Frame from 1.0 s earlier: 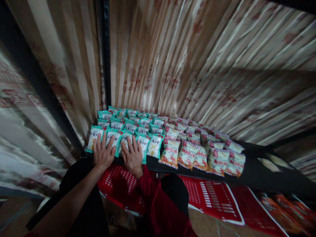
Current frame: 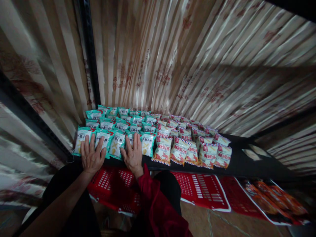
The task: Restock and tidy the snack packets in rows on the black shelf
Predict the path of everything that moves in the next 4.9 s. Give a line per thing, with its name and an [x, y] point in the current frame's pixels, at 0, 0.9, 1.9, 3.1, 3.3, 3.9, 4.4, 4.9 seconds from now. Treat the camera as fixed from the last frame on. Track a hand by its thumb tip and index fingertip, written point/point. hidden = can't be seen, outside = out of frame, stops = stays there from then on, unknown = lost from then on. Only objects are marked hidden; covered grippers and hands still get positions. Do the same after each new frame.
left hand: [105, 148]/[103, 137] [124, 154]/[131, 146] [135, 155]/[139, 145] [136, 156]/[140, 145] [135, 149]/[137, 138] [136, 155]/[137, 145] [135, 154]/[138, 146] [137, 157]/[137, 144]
right hand: [122, 148]/[126, 137] [129, 148]/[130, 137] [146, 154]/[148, 143] [144, 147]/[148, 137] [144, 147]/[148, 137] [138, 141]/[139, 131] [115, 129]/[120, 122] [121, 122]/[121, 117]

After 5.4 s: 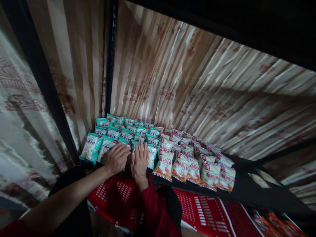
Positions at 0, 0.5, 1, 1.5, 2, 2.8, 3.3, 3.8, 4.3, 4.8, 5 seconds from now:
left hand: [127, 155]/[133, 153] [128, 142]/[130, 134] [130, 139]/[133, 132] [129, 139]/[132, 129] [107, 160]/[101, 147] [103, 157]/[102, 145] [100, 171]/[102, 157] [103, 164]/[103, 152] [107, 160]/[105, 148] [109, 155]/[107, 145] unknown
right hand: [134, 154]/[135, 144] [124, 155]/[129, 145] [123, 154]/[129, 145] [123, 154]/[129, 145] [123, 154]/[129, 145] [123, 155]/[128, 145] [123, 155]/[127, 145] [122, 162]/[125, 152] [132, 163]/[135, 153] [124, 158]/[130, 147] [124, 158]/[129, 147]

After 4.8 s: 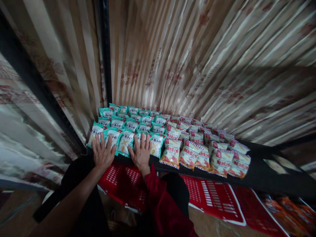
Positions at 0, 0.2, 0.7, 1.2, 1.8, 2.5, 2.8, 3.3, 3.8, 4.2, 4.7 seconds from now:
right hand: [130, 147]/[135, 136] [130, 147]/[135, 136] [129, 149]/[134, 137] [128, 150]/[132, 138] [130, 152]/[133, 139] [131, 152]/[134, 140] [132, 151]/[134, 139] [169, 162]/[171, 150] [176, 162]/[177, 151] [177, 159]/[178, 145] [175, 156]/[178, 145]

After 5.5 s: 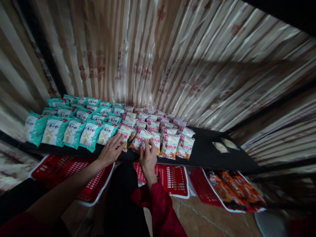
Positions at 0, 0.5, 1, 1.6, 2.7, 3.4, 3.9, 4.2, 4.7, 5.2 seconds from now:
left hand: [120, 149]/[127, 143] [120, 148]/[126, 142] [129, 150]/[136, 144] [135, 151]/[139, 142] [135, 151]/[140, 141] [135, 151]/[140, 142] [135, 151]/[140, 142] [136, 152]/[141, 143] stops
right hand: [143, 147]/[144, 140] [139, 145]/[141, 138] [139, 147]/[141, 137] [146, 138]/[145, 132] [142, 146]/[143, 138] [152, 146]/[154, 139] [151, 147]/[151, 139] [150, 148]/[151, 140] [159, 150]/[159, 140] [173, 156]/[176, 148]

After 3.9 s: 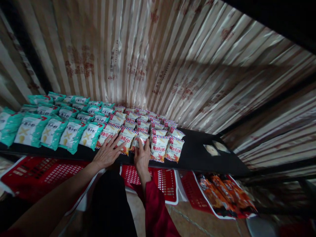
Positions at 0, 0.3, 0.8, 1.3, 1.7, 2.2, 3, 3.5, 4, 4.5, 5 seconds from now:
red and white snack packet with striped edges: [159, 148] [159, 148] [159, 148] [156, 147] [156, 147] [154, 145] [153, 145] [153, 146] [152, 145] [154, 147] [156, 147]
right hand: [138, 148]/[138, 139] [137, 149]/[138, 140] [145, 150]/[146, 140] [160, 158]/[164, 149] [158, 155]/[163, 147] [158, 152]/[163, 143] [157, 155]/[161, 144] [156, 156]/[160, 145] [155, 157]/[158, 147] [155, 158]/[159, 147] [158, 160]/[162, 149]

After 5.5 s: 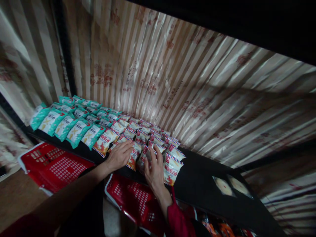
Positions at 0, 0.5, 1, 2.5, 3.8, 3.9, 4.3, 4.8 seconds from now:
red and white snack packet with striped edges: [146, 160] [146, 160] [146, 160] [152, 161] [151, 163] [151, 163] [152, 163] [154, 161]
red and white snack packet with striped edges: [171, 170] [171, 170] [171, 170] [171, 170] [163, 168] [163, 168] [163, 169] [167, 170]
left hand: [129, 152]/[137, 147] [134, 149]/[132, 135] [135, 147]/[132, 137] [148, 162]/[152, 152] [147, 179]/[152, 175] [147, 178]/[152, 176] [148, 178]/[154, 176] [163, 178]/[166, 169]
right hand: [149, 158]/[149, 146] [135, 130]/[133, 124] [131, 130]/[130, 125] [171, 144]/[169, 138] [166, 178]/[167, 172] [166, 178]/[168, 171] [167, 179]/[169, 172] [184, 161]/[180, 155]

